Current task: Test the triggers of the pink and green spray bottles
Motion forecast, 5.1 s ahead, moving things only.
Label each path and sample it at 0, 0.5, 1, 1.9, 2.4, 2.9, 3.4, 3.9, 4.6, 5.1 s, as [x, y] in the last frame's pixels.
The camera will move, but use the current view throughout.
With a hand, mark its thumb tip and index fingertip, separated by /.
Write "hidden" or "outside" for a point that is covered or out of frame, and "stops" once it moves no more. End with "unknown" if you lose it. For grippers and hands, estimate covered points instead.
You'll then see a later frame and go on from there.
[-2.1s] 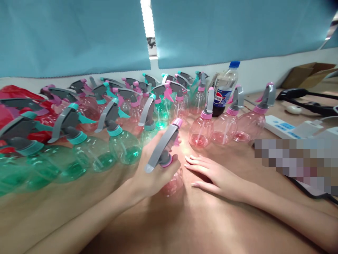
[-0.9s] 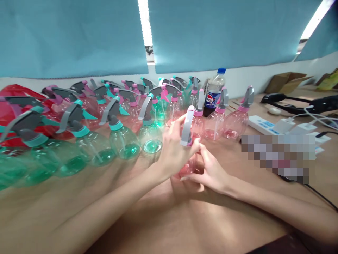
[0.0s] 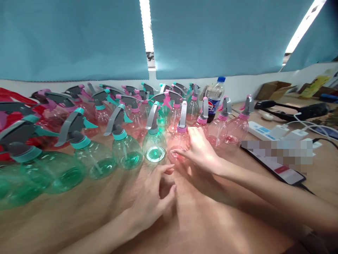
pink spray bottle with grey handle: [180, 138] [178, 136] [184, 126] stops
pink spray bottle with grey handle: [202, 123] [202, 123] [202, 123] [201, 127] [206, 130] [223, 151] [209, 174] [189, 178] [183, 168] [181, 161]
left hand: [171, 186]/[174, 169] [172, 187]/[175, 171] [173, 184]/[175, 170] [198, 164]/[193, 147] [196, 163]/[193, 145] [198, 158]/[196, 154] [206, 156]/[204, 134] [195, 161]/[194, 151] [184, 160]/[187, 158] [188, 156]/[188, 144]
right hand: [173, 149]/[180, 135] [172, 144]/[181, 118] [204, 140]/[206, 127] [196, 136]/[199, 121] [200, 140]/[203, 124] [212, 164]/[215, 137] [191, 194]/[192, 160] [179, 213]/[179, 159] [190, 198]/[180, 169] [192, 194]/[182, 170]

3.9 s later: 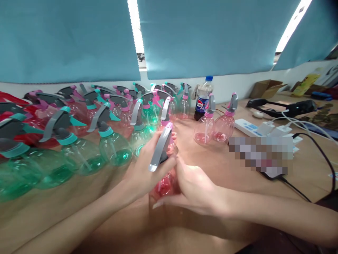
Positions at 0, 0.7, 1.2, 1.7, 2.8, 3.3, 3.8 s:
pink spray bottle with grey handle: [163, 171] [153, 158] [153, 150] hidden [154, 154] stops
left hand: [174, 156]/[172, 147] [162, 155]/[164, 153] [166, 151]/[167, 140] unknown
right hand: [156, 205]/[161, 155] [174, 193]/[168, 166] [176, 189]/[169, 167] [178, 184]/[170, 166] stops

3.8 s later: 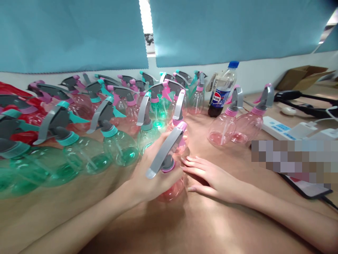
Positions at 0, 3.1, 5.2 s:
left hand: [179, 164]/[183, 145] [177, 160]/[179, 156] unknown

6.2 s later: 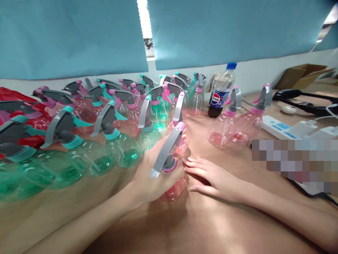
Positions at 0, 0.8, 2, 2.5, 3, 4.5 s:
pink spray bottle with grey handle: [171, 172] [171, 172] [172, 170] [182, 165] [217, 154] [200, 123]
left hand: [178, 161]/[183, 145] [177, 161]/[183, 140] [185, 158]/[185, 150] [200, 153]/[197, 147] [248, 162]/[225, 121] [216, 179]/[217, 173]
right hand: [192, 190]/[183, 171] [192, 190]/[182, 170] [193, 187]/[184, 171] [195, 200]/[192, 164] [218, 171]/[217, 147] [225, 123]/[232, 109]

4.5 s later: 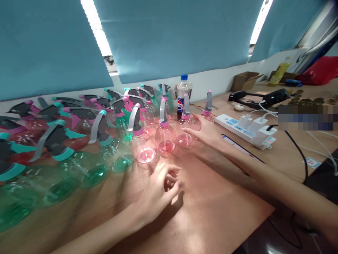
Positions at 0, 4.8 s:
right hand: [184, 129]/[189, 115] [164, 191]/[156, 173]

